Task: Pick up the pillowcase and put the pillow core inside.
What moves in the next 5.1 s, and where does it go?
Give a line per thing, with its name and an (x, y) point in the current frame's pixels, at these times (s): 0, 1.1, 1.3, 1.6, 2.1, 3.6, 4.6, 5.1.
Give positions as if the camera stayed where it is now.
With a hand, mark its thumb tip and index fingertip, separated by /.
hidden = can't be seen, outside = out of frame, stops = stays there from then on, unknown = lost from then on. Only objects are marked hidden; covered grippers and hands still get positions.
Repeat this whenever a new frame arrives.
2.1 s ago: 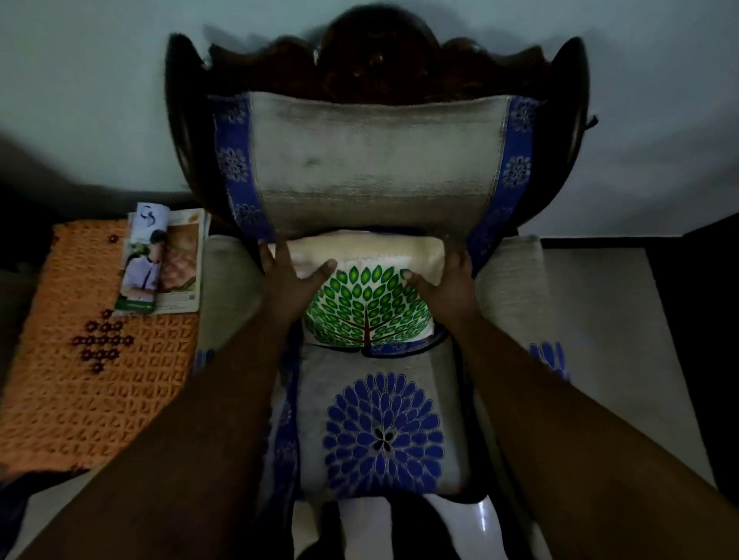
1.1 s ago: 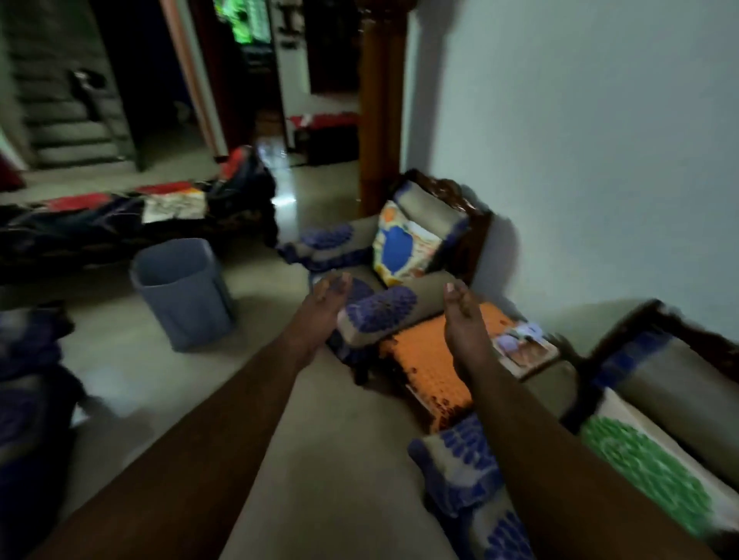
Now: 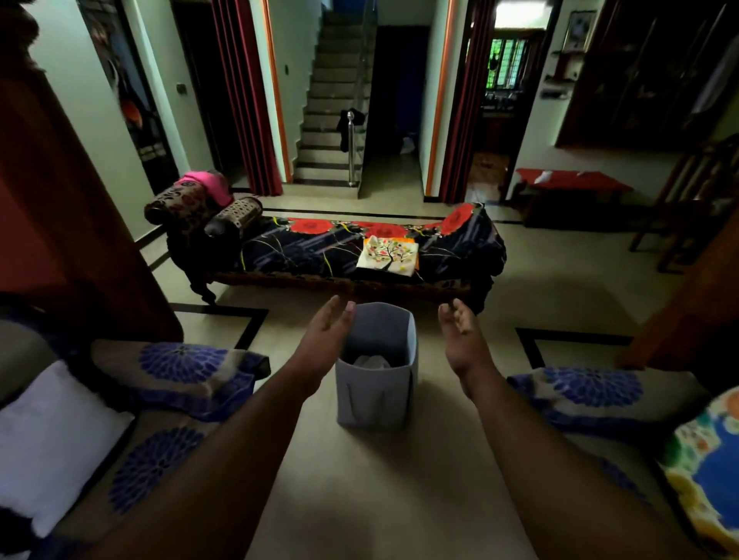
cream pillowcase with multicolored tree print: (388, 255) (388, 255) (388, 255) (390, 254) (391, 247) (360, 351) (235, 455) (117, 441)
left hand: (351, 306)/(339, 296) (392, 211)/(382, 224) (394, 231)/(384, 241) (400, 246)/(392, 254) (403, 250)/(390, 254) (344, 292)/(347, 313) (172, 418)/(161, 439) (29, 434)/(30, 434)
right hand: (440, 305)/(452, 299) (411, 225)/(412, 232) (410, 242)/(411, 249) (405, 263)/(415, 270) (404, 253)/(404, 253) (369, 310)/(365, 305) (174, 401)/(175, 398) (86, 383)/(86, 386)

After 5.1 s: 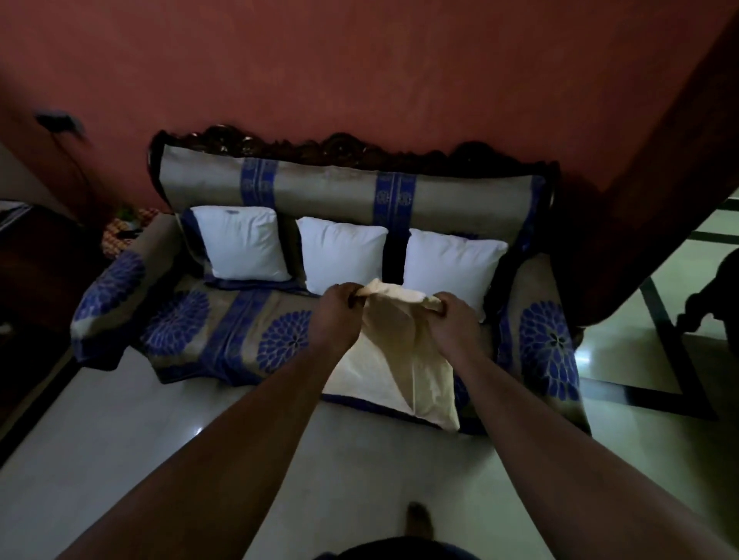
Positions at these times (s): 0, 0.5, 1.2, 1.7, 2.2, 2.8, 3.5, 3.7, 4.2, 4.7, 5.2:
cream pillowcase with multicolored tree print: (395, 352) (410, 291) (399, 245) (402, 252) (386, 250) (356, 222) (366, 261) (348, 251) (315, 229) (332, 260) (301, 173)
white pillow core: (453, 268) (453, 268) (453, 268) (462, 279) (471, 247) (470, 208) (481, 185) (468, 182) (436, 196) (437, 197) (412, 235)
left hand: (360, 298)/(366, 296) (373, 244)/(375, 249) (386, 241)/(383, 248) (381, 243)/(378, 254) (373, 220)/(362, 228) (340, 197)/(341, 210) (360, 190)/(359, 206) (351, 174)/(356, 181) (355, 125)/(355, 143) (375, 165)/(360, 158) (403, 175)/(389, 174)
right hand: (423, 308)/(424, 308) (407, 241)/(416, 235) (425, 250)/(435, 229) (440, 273)/(445, 251) (482, 225)/(493, 218) (500, 195)/(505, 192) (533, 186)/(530, 183) (522, 189)/(524, 188) (478, 195)/(481, 192) (472, 197)/(482, 195) (392, 190)/(441, 108)

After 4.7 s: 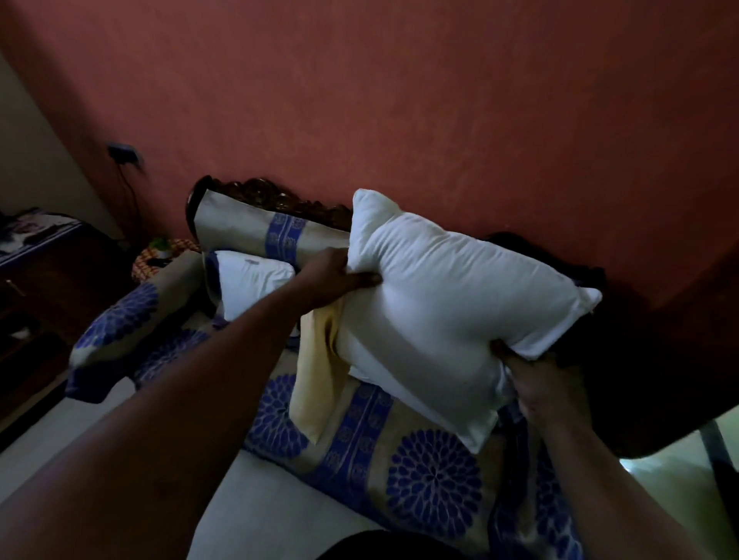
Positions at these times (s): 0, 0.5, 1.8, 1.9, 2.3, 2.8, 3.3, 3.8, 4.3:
cream pillowcase with multicolored tree print: (319, 367) (302, 269) (376, 261) (369, 274) (369, 311) (327, 338) (348, 338) (348, 351) (370, 388)
white pillow core: (450, 314) (414, 356) (421, 362) (422, 368) (409, 422) (396, 475) (385, 475) (377, 487) (381, 498)
left hand: (380, 279)/(367, 263) (409, 296)/(395, 291) (332, 292)/(329, 270) (329, 302)/(325, 282) (345, 316)/(336, 304) (373, 363)/(364, 357) (373, 353)/(375, 346) (371, 378)/(374, 364) (370, 404)/(360, 406)
right hand: (487, 335)/(502, 328) (393, 313)/(463, 231) (443, 297)/(457, 279) (449, 297)/(461, 281) (464, 348)/(470, 360) (431, 405)/(452, 367) (398, 399)/(386, 375) (374, 404)/(389, 371) (392, 413)/(406, 397)

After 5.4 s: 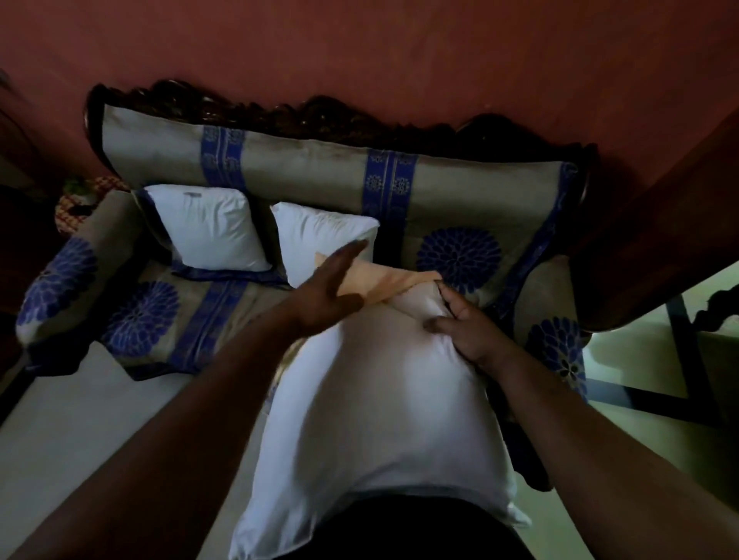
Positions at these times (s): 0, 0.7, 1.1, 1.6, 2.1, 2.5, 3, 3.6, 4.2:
cream pillowcase with multicolored tree print: (379, 281) (347, 291) (387, 273) (328, 282) (314, 294) (375, 234) (413, 236) (393, 259) (405, 237)
white pillow core: (381, 410) (390, 414) (407, 385) (436, 336) (413, 313) (441, 304) (433, 333) (429, 376) (416, 371)
left hand: (362, 309)/(361, 252) (401, 301)/(396, 305) (384, 268)/(373, 263) (325, 225)/(318, 242) (342, 220)/(325, 243) (370, 267)/(370, 253) (349, 258)/(349, 261) (380, 269)/(391, 256) (367, 259)/(373, 264)
right hand: (422, 320)/(431, 279) (424, 349)/(432, 331) (448, 318)/(443, 299) (481, 315)/(488, 289) (410, 365)/(400, 327) (371, 309)/(358, 297) (395, 302)/(386, 267) (387, 310)/(383, 274) (405, 287)/(403, 267)

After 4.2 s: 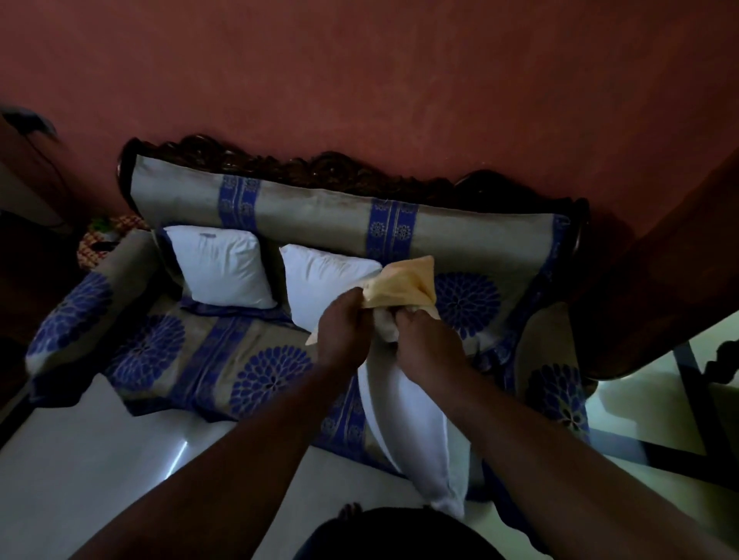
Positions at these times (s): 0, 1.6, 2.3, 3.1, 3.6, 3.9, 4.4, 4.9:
cream pillowcase with multicolored tree print: (401, 285) (366, 301) (398, 317) (407, 346) (423, 317) (429, 322) (423, 290) (376, 350)
white pillow core: (410, 416) (366, 398) (399, 418) (410, 438) (410, 446) (410, 444) (414, 381) (400, 437)
left hand: (365, 304)/(370, 309) (297, 307)/(292, 316) (349, 337)/(354, 321) (359, 381)/(351, 366) (416, 343)/(412, 340) (440, 359)/(442, 358) (375, 304)/(354, 294) (370, 361)/(373, 363)
right hand: (400, 332)/(399, 312) (418, 375)/(436, 380) (442, 369)/(462, 358) (438, 380)/(464, 365) (427, 373)/(436, 355) (440, 370)/(444, 358) (461, 328)/(468, 318) (392, 383)/(405, 366)

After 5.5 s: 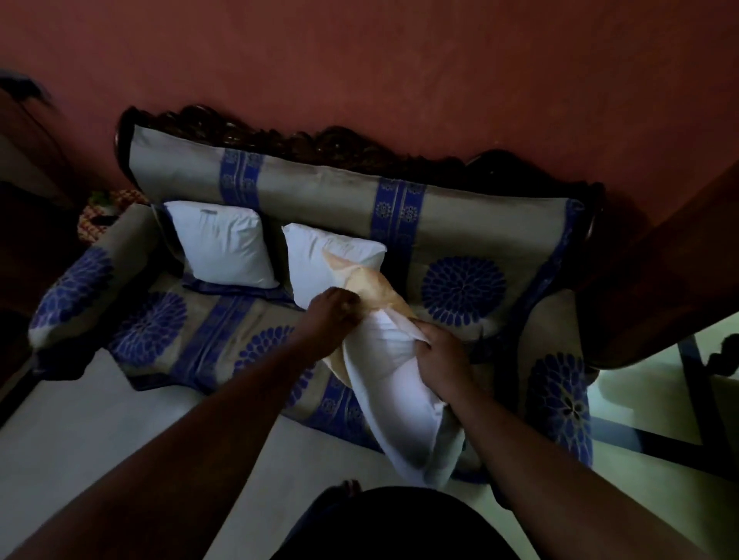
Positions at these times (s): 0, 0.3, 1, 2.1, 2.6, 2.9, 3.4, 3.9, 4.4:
cream pillowcase with multicolored tree print: (367, 289) (386, 273) (393, 268) (380, 262) (335, 256) (355, 249) (382, 239) (349, 280) (382, 280)
white pillow core: (398, 393) (385, 387) (383, 398) (387, 393) (392, 362) (400, 344) (415, 314) (416, 305) (431, 299)
left hand: (360, 318)/(353, 304) (358, 307)/(360, 312) (394, 316)/(386, 296) (406, 300)/(406, 318) (389, 279)/(386, 272) unknown
right hand: (416, 340)/(407, 325) (410, 342)/(408, 332) (409, 304)/(418, 318) (401, 312)/(411, 303) (400, 317)/(417, 315) unknown

